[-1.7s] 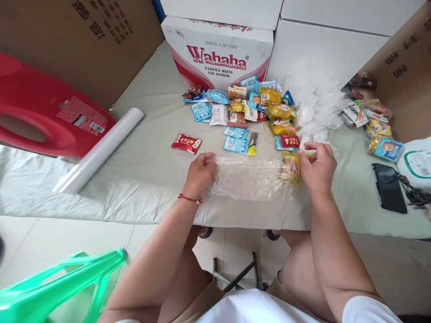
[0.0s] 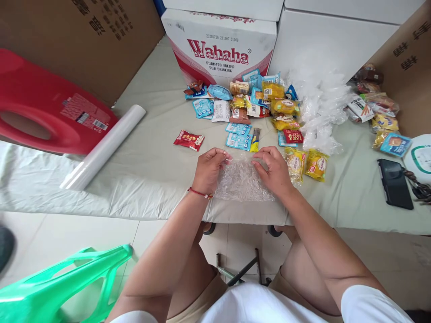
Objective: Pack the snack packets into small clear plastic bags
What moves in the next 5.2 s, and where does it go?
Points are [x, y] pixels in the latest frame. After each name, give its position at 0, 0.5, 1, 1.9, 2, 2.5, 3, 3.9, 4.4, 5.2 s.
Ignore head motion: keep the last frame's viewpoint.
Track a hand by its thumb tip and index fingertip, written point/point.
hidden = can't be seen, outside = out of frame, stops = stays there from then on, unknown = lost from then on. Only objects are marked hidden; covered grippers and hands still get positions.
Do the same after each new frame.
clear plastic wrap sheet: [241, 181] [237, 179] [232, 174] [246, 191] [246, 191] [247, 196] [251, 191] [254, 182] [248, 177] [245, 188]
yellow cake packet: [295, 165] [295, 165] [295, 165] [295, 165] [295, 165] [295, 165] [295, 165] [289, 162] [299, 151] [299, 151]
left hand: [227, 155]/[227, 156] [216, 151]/[216, 151] [201, 147]/[198, 146] [250, 192]/[260, 177] [246, 180]/[252, 171] [215, 155]/[214, 171] [215, 163]/[212, 168] [239, 169]/[234, 155] [247, 170]/[250, 160] [239, 169]/[231, 153]
right hand: [254, 162]/[251, 158] [253, 163]/[251, 166] [259, 196]/[249, 197] [268, 206]/[270, 210] [269, 207]/[270, 212] [292, 197]/[290, 202] [274, 180]/[274, 161] [287, 154]/[288, 147] [238, 194]/[232, 181] [260, 173]/[259, 156]

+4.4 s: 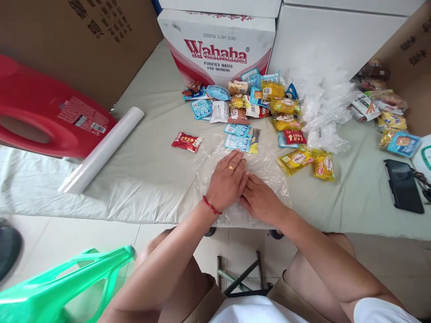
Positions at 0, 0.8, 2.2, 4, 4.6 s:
clear plastic wrap sheet: [248, 179] [245, 191] stops
light blue snack packet: [237, 130] [237, 130] [237, 126] [241, 175] [241, 175]
light blue snack packet: [237, 143] [237, 143] [237, 143] [230, 132] [255, 120]
left hand: [247, 172]/[250, 162] [238, 171]/[231, 155] [231, 168]/[226, 153] [226, 166]/[220, 149] [226, 166]/[220, 150]
right hand: [238, 197]/[231, 184] [260, 175]/[259, 158] [237, 128]/[238, 123] [242, 135]/[248, 134] [237, 122]/[235, 108]

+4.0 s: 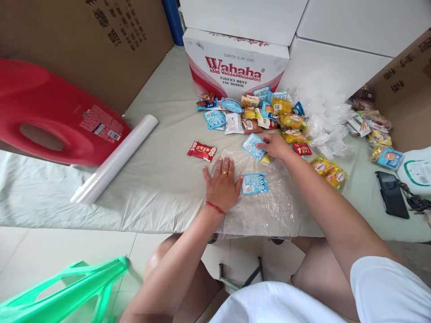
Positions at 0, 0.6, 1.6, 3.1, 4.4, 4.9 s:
clear plastic wrap sheet: [259, 199] [259, 198] [260, 200] [247, 188] [258, 189] [265, 187]
light blue snack packet: [255, 184] [255, 184] [260, 186] [251, 186] [261, 190] [263, 188]
light blue snack packet: [254, 146] [283, 140] stops
brown snack packet: [251, 126] [248, 125] [258, 179] [248, 180] [258, 186] [260, 183]
left hand: [241, 176]/[234, 159] [241, 176]/[234, 159] [250, 185]/[260, 178] [218, 206]/[239, 188] [251, 176]/[256, 173] [252, 177]/[254, 175]
right hand: [254, 145]/[258, 144] [249, 133]/[248, 120] [264, 200]/[251, 192] [257, 172]/[254, 174] [259, 176]/[257, 175] [290, 188]/[288, 184]

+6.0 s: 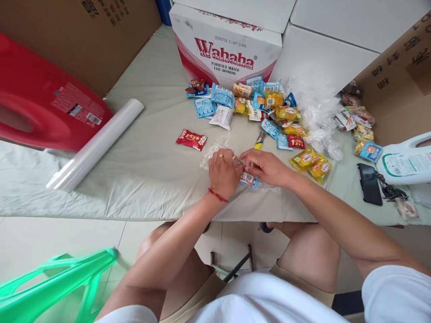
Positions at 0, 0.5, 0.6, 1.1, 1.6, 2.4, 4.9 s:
clear plastic wrap sheet: [245, 175] [231, 170] [229, 171] [247, 177] [258, 180] [274, 176] hidden
light blue snack packet: [250, 181] [236, 179] [235, 178] [245, 179] [255, 180] [273, 170] hidden
brown snack packet: [246, 177] [236, 172] [236, 171] [242, 175] [248, 175] hidden hidden
left hand: [239, 164]/[235, 158] [182, 133]/[189, 137] [203, 139]/[205, 146] [239, 163]/[235, 166] [244, 173]/[246, 161] [268, 177]/[271, 178] [265, 187]/[269, 190]
right hand: [247, 168]/[247, 171] [241, 187]/[235, 188] [241, 188]/[234, 189] [242, 189]/[233, 186] [286, 165]/[280, 166] [270, 184]/[271, 180] [351, 140]/[348, 138]

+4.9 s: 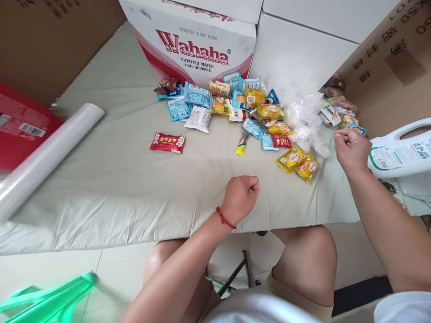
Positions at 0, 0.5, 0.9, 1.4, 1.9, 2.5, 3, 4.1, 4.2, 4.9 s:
crumpled clear plastic wrap: [312, 140] [312, 140] [309, 139] [291, 154] [251, 153] [267, 161] [250, 161] [255, 164] [252, 163] [256, 180]
left hand: [248, 196]/[251, 199] [245, 197]/[255, 197] [249, 198]/[255, 201] [256, 180]/[258, 184] [244, 167]/[241, 148] [258, 170]/[261, 170] [234, 158]/[233, 161] [237, 156]/[240, 157] [228, 151]/[231, 154] [244, 156]/[242, 167]
right hand: [337, 136]/[334, 134] [306, 128]/[306, 125] [321, 144]/[324, 140] [302, 158]/[310, 160] [261, 160]/[266, 164] [272, 152]/[276, 162] [262, 157]/[266, 158] [265, 156]/[265, 162] [263, 158]/[264, 165] [261, 161]/[261, 167]

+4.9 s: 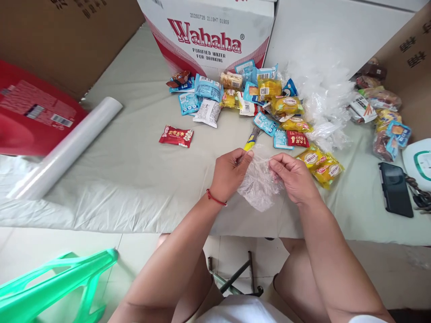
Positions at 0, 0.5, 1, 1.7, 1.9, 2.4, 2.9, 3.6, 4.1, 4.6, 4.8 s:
crumpled clear plastic wrap: [259, 183] [265, 175] [250, 157] [245, 166] [242, 168] [246, 153] [254, 142] [257, 147] [260, 145] [252, 141] [252, 141]
left hand: [252, 153]/[248, 165] [262, 159]/[258, 169] [226, 144]/[223, 150] [197, 151]/[196, 158] [191, 155]/[183, 141] [227, 173]/[239, 168] [258, 167]/[252, 177] [259, 178]/[256, 178] [262, 180]/[260, 180] [259, 172]/[251, 172] [259, 172]/[252, 177]
right hand: [270, 161]/[270, 166] [271, 158]/[271, 162] [281, 153]/[281, 158] [292, 161]/[295, 168] [284, 162]/[287, 169] [277, 159]/[281, 165] [268, 167]/[272, 169] [265, 172]/[270, 172] [267, 171]/[270, 165] [260, 174]/[255, 176] [259, 173]/[256, 174]

